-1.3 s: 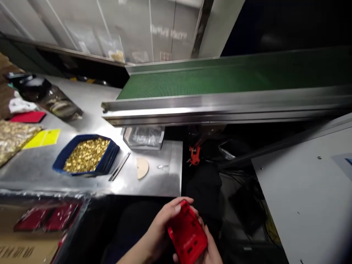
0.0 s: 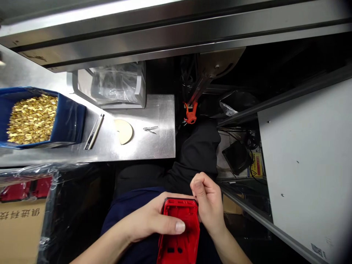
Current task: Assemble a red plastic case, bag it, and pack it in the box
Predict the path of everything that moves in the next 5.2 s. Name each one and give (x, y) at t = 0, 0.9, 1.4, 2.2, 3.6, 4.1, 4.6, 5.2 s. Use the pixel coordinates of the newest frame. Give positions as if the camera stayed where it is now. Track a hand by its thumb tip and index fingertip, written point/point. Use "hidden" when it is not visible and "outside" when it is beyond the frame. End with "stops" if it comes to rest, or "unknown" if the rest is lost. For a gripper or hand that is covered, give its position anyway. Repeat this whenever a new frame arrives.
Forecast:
red and black plastic case: (179, 232) (177, 236) (177, 235) (171, 233) (168, 231) (168, 227) (172, 224) (174, 223)
small metal nail clipper: (151, 130) (151, 130) (151, 130) (151, 130) (190, 163) (179, 199) (179, 198) (183, 195)
left hand: (187, 229)/(194, 222) (183, 230)/(194, 218) (183, 225)/(195, 211) (178, 222)/(188, 214) (163, 245)/(188, 198) (174, 230)/(192, 194) (179, 226)/(191, 203) (178, 224)/(194, 200)
right hand: (195, 180)/(195, 196) (198, 180)/(192, 195) (206, 181)/(196, 193) (190, 180)/(180, 189) (189, 168)/(189, 164) (181, 208)/(177, 202) (181, 208)/(177, 199) (188, 199)/(182, 196)

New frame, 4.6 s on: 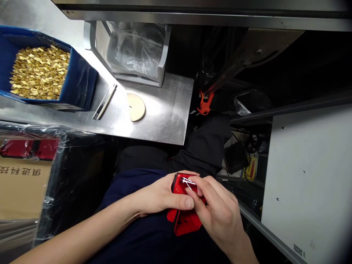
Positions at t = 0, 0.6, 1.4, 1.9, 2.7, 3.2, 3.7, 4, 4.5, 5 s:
red and black plastic case: (186, 205) (187, 204) (184, 204) (185, 202) (181, 194) (173, 183) (194, 197) (192, 196) (188, 188) (177, 174)
small metal nail clipper: (189, 182) (196, 180) (185, 181) (198, 178) (183, 125) (167, 119) (170, 117) stops
left hand: (197, 207)/(204, 189) (196, 205)/(206, 186) (194, 201)/(206, 184) (195, 201)/(200, 190) (194, 210)/(188, 160) (192, 206)/(179, 160) (215, 224)/(204, 185) (215, 226)/(203, 184) (209, 220)/(198, 167) (177, 148)/(184, 150)
right hand: (192, 192)/(189, 183) (200, 185)/(194, 181) (192, 190)/(185, 179) (203, 184)/(199, 176) (183, 128)/(183, 125) (173, 126)/(173, 123) (197, 184)/(193, 188) (198, 180)/(192, 185) (206, 164)/(204, 165) (178, 193)/(180, 194)

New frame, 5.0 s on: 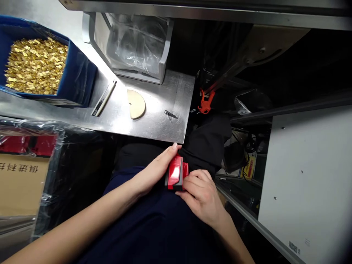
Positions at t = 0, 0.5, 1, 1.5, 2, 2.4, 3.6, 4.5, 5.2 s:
red and black plastic case: (177, 173) (183, 178) (185, 176) (183, 177) (182, 178) (186, 178) (183, 178) (165, 168) (109, 172)
left hand: (178, 146)/(184, 149) (181, 148)/(186, 150) (189, 163)/(196, 162) (186, 162)/(193, 161) (174, 150)/(193, 163) (189, 173)/(197, 164) (186, 155)/(195, 157) (163, 150)/(172, 146) (82, 153)/(117, 139)
right hand: (178, 191)/(179, 193) (185, 190)/(182, 194) (183, 185)/(179, 183) (180, 183)/(177, 186) (180, 190)/(176, 187) (185, 186)/(180, 182) (185, 176)/(178, 170) (156, 176)/(159, 178) (132, 158)/(136, 167)

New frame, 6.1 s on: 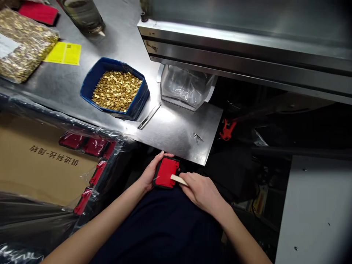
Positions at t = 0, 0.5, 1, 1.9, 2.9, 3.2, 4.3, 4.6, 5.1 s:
beige half-round disc: (179, 180) (174, 178) (173, 175) (174, 174) (174, 171) (174, 175) (181, 172) (169, 181) (176, 181)
left hand: (164, 152)/(173, 156) (169, 151)/(174, 156) (170, 150)/(175, 158) (171, 151)/(175, 158) (172, 150)/(176, 159) (172, 150)/(176, 158) (171, 152)/(175, 159) (176, 154)/(180, 161) (173, 153)/(177, 160)
right hand: (181, 185)/(178, 179) (180, 183)/(179, 180) (180, 181)/(178, 177) (181, 179)/(180, 175) (179, 176)/(178, 173) (179, 177)/(179, 175) (181, 178)/(179, 175) (177, 187)/(174, 183) (178, 185)/(178, 182)

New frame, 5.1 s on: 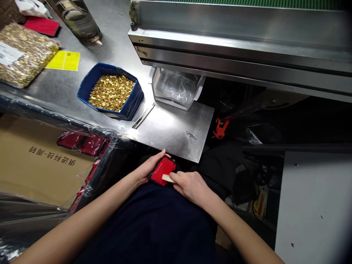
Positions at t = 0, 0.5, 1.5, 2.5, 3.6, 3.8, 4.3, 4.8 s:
red and black plastic case: (162, 171) (160, 170) (158, 172) (179, 185) (176, 180) (174, 181) (167, 177) (166, 172)
beige half-round disc: (169, 178) (170, 157) (171, 124) stops
orange air blow gun: (221, 128) (221, 128) (218, 130) (216, 193) (206, 185) (202, 177) (223, 157) (213, 130)
left hand: (166, 150)/(170, 157) (162, 149)/(168, 159) (155, 155)/(166, 156) (183, 202)/(184, 168) (170, 196)/(187, 164) (176, 193)/(185, 163) (168, 160)/(174, 159) (164, 154)/(172, 154)
right hand: (171, 181)/(171, 178) (171, 163)/(172, 159) (223, 130)/(216, 124) (238, 198)/(240, 201) (221, 190)/(224, 191) (215, 184)/(219, 184) (223, 156)/(217, 149) (216, 126)/(214, 120)

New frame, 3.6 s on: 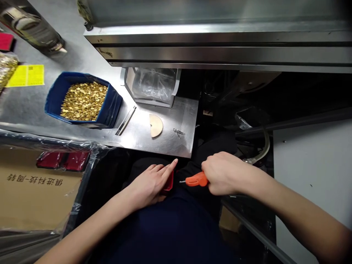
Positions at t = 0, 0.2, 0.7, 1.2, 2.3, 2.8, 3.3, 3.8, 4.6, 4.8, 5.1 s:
red and black plastic case: (168, 181) (165, 182) (158, 179) (157, 174) (156, 176) (180, 165) (178, 141) stops
orange air blow gun: (197, 180) (192, 173) (211, 149) (201, 123) (207, 119) stops
left hand: (164, 197)/(177, 162) (169, 194)/(175, 162) (155, 162)/(163, 160) (152, 157)/(161, 155) (150, 159)/(160, 156) (171, 150)/(173, 148) (172, 153)/(170, 151) (161, 88)/(156, 88) (160, 78)/(156, 81) (158, 77)/(155, 79) (157, 72)/(155, 76)
right hand: (212, 182)/(215, 183) (206, 177)/(209, 177) (211, 148)/(205, 142) (203, 119)/(201, 113) (215, 119)/(215, 119) (186, 165)/(183, 160) (185, 142)/(184, 142) (207, 154)/(203, 152) (204, 156)/(198, 156) (203, 156)/(198, 156) (201, 155)/(196, 154)

